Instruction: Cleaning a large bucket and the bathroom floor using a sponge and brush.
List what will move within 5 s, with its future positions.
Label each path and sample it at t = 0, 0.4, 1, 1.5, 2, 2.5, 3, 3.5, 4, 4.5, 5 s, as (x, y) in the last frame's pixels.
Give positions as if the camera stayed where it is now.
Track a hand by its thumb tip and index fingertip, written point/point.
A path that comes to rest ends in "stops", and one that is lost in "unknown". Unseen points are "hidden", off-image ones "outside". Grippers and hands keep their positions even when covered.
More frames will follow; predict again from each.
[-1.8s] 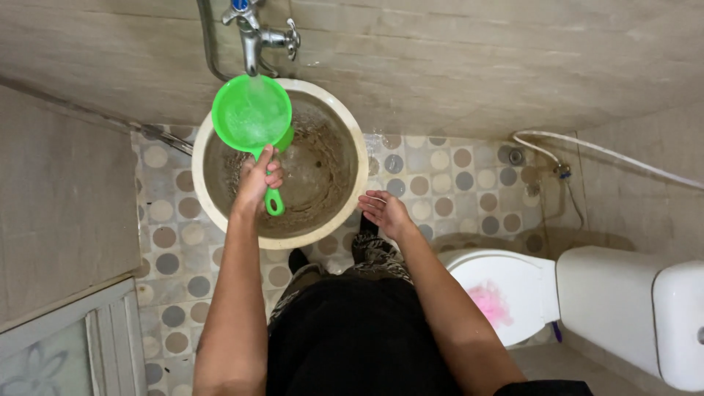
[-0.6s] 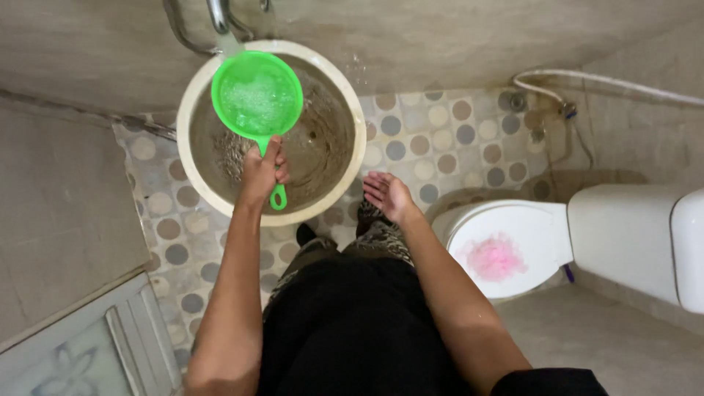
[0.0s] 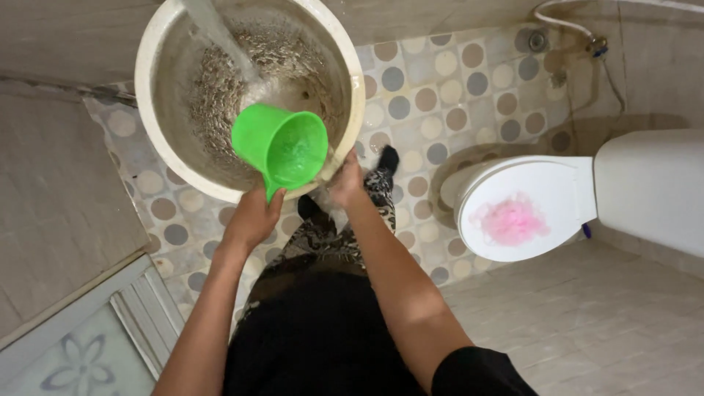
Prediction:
green plastic water dipper: (280, 146) (294, 143) (313, 130) (311, 103) (318, 94) (318, 79) (318, 80) (342, 81) (277, 128) (303, 120) (299, 105)
left hand: (283, 191)/(279, 186) (297, 187)/(293, 193) (315, 171)/(311, 165) (319, 147)/(310, 144) (325, 139)/(312, 133) (325, 134)/(309, 132) (325, 136)/(311, 132) (324, 146)/(313, 125) (303, 172)/(284, 162) (329, 152)/(333, 141) (342, 159)/(332, 173)
right hand: (354, 148)/(330, 145) (352, 141)/(363, 130) (370, 97)/(376, 86) (363, 93)/(368, 81) (366, 96)/(370, 89) (363, 107)/(373, 96) (361, 105)/(368, 95) (366, 114)/(364, 105) (360, 118)/(372, 105) (362, 129)/(377, 109) (365, 124)/(372, 112)

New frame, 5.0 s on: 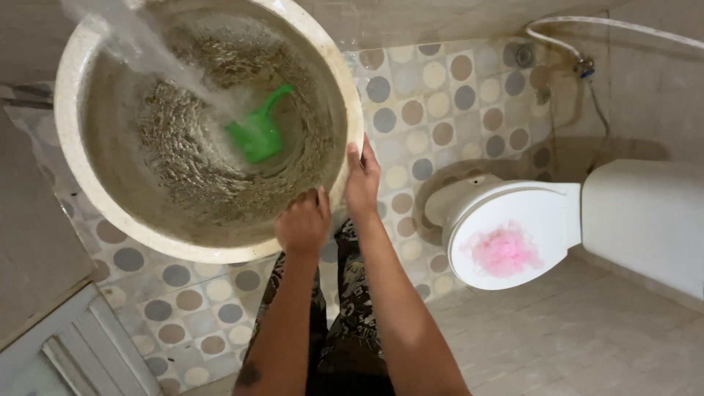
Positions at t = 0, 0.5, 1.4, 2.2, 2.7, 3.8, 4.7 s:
pink mesh bath sponge: (503, 252) (503, 252) (503, 252) (503, 252) (503, 252) (503, 252) (483, 210)
left hand: (321, 190)/(310, 204) (323, 182)/(319, 203) (321, 175)/(319, 199) (319, 174)/(318, 197) (317, 177)/(315, 201) (316, 170)/(309, 196) (473, 257)/(481, 247)
right hand: (349, 150)/(357, 132) (353, 127)/(361, 115) (354, 125)/(363, 111) (350, 81)/(358, 70) (347, 69)/(353, 59) (379, 207)/(381, 195) (465, 216)/(483, 209)

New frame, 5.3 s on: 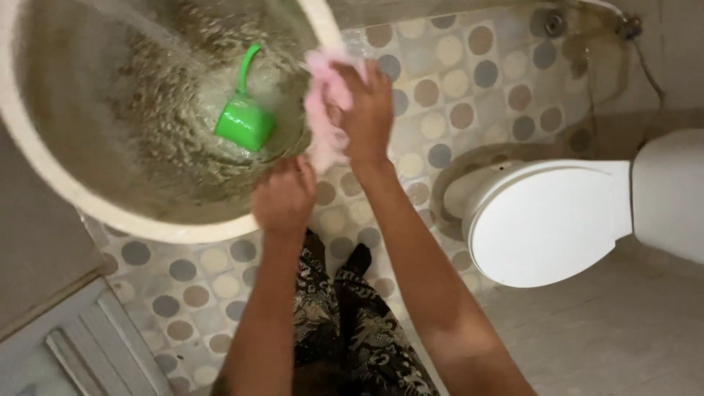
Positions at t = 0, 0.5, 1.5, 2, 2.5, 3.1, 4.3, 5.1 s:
pink mesh bath sponge: (329, 105) (276, 88) (293, 43) (364, 25) (281, 57) (286, 60) (309, 38) (284, 114)
left hand: (298, 160)/(288, 171) (298, 153)/(291, 162) (295, 145)/(294, 154) (295, 139)/(295, 150) (291, 141)/(289, 150) (292, 143)/(289, 152) (294, 142)/(293, 156) (289, 140)/(289, 151)
right hand: (329, 93)/(331, 69) (319, 89)/(327, 78) (328, 48)/(339, 40) (388, 43)/(413, 10) (332, 80)/(311, 61) (343, 95)/(318, 67) (349, 48)/(334, 30) (326, 116)/(322, 110)

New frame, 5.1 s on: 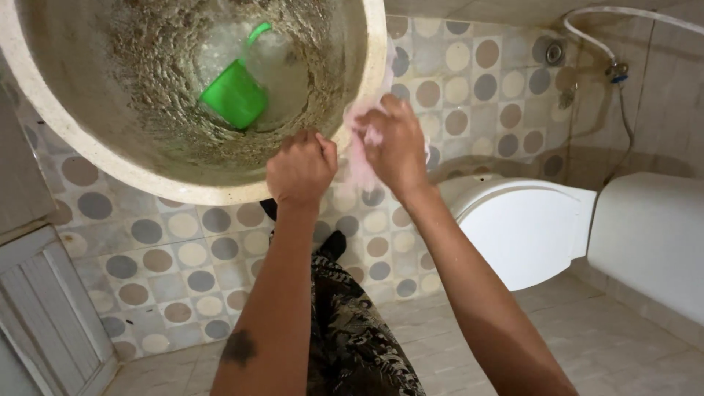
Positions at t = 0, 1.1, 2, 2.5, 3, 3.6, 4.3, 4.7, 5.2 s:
pink mesh bath sponge: (366, 137) (358, 148) (389, 70) (386, 72) (382, 99) (369, 115) (386, 82) (373, 121) (353, 180)
right hand: (363, 123)/(362, 116) (364, 129)/(361, 127) (384, 62)/(386, 48) (389, 59)/(388, 49) (377, 75)/(381, 67) (376, 97)/(373, 92) (380, 79)/(381, 66) (373, 103)/(367, 93) (353, 167)/(347, 151)

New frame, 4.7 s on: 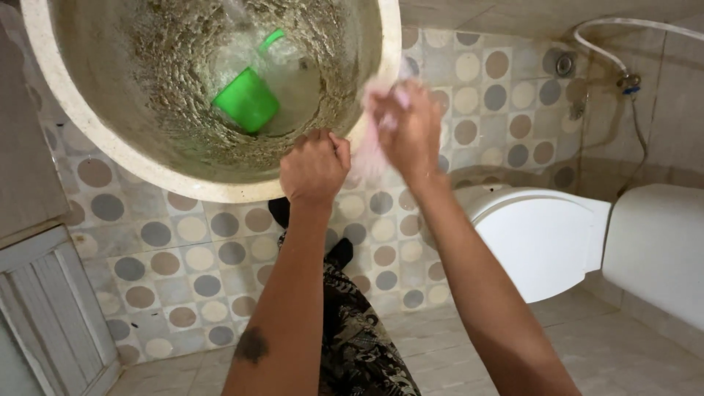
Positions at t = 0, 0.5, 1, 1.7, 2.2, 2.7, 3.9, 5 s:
green plastic water dipper: (246, 100) (246, 100) (246, 100) (246, 100) (246, 100) (260, 105) (274, 54) (351, 195)
pink mesh bath sponge: (380, 123) (360, 180) (437, 194) (187, 206) (5, 148) (188, 121) (211, 137) (270, 229)
left hand: (332, 135)/(325, 146) (330, 131)/(322, 142) (325, 134)/(319, 147) (196, 204)/(156, 141) (89, 159)/(19, 93) (187, 140)/(193, 111) (219, 155)/(210, 109) (273, 202)/(283, 192)
right hand: (380, 106)/(375, 97) (360, 168)/(355, 152) (447, 153)/(430, 141) (207, 167)/(199, 156) (220, 72)/(238, 79) (256, 82)/(288, 93) (282, 62)/(276, 65) (378, 283)/(468, 196)

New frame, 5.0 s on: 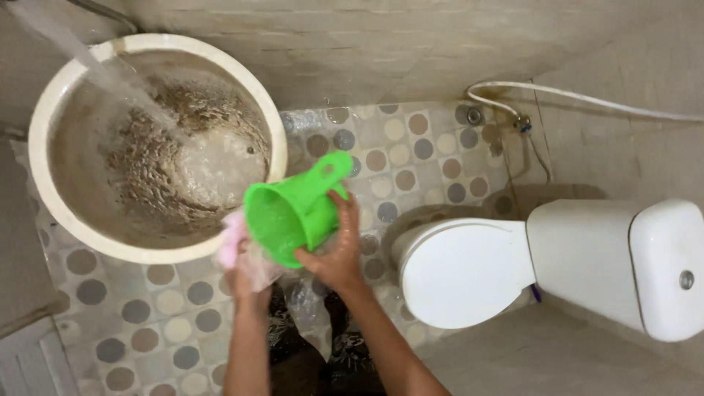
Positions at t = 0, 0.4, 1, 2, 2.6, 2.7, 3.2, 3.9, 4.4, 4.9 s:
green plastic water dipper: (293, 218) (447, 195) (382, 172) (156, 181) (156, 181) (156, 181) (156, 181) (156, 181) (156, 181) hidden
pink mesh bath sponge: (240, 244) (381, 204) (267, 228) (150, 216) (132, 202) (124, 212) (136, 223) (222, 192) hidden hidden
left hand: (241, 229)/(249, 224) (348, 199)/(355, 193) (250, 204)/(261, 204) (115, 203)/(129, 207) (107, 204)/(109, 200) (97, 211)/(103, 202) (102, 203)/(114, 199) (277, 234)/(277, 216) (373, 311)/(373, 296) (482, 323)/(480, 316)
right hand: (297, 250)/(333, 192) (431, 226)/(480, 180) (404, 188)/(410, 179) (19, 22)/outside outside outside (249, 154)/(252, 162) (363, 297)/(362, 287) (451, 380)/(445, 374) (475, 386)/(469, 381)

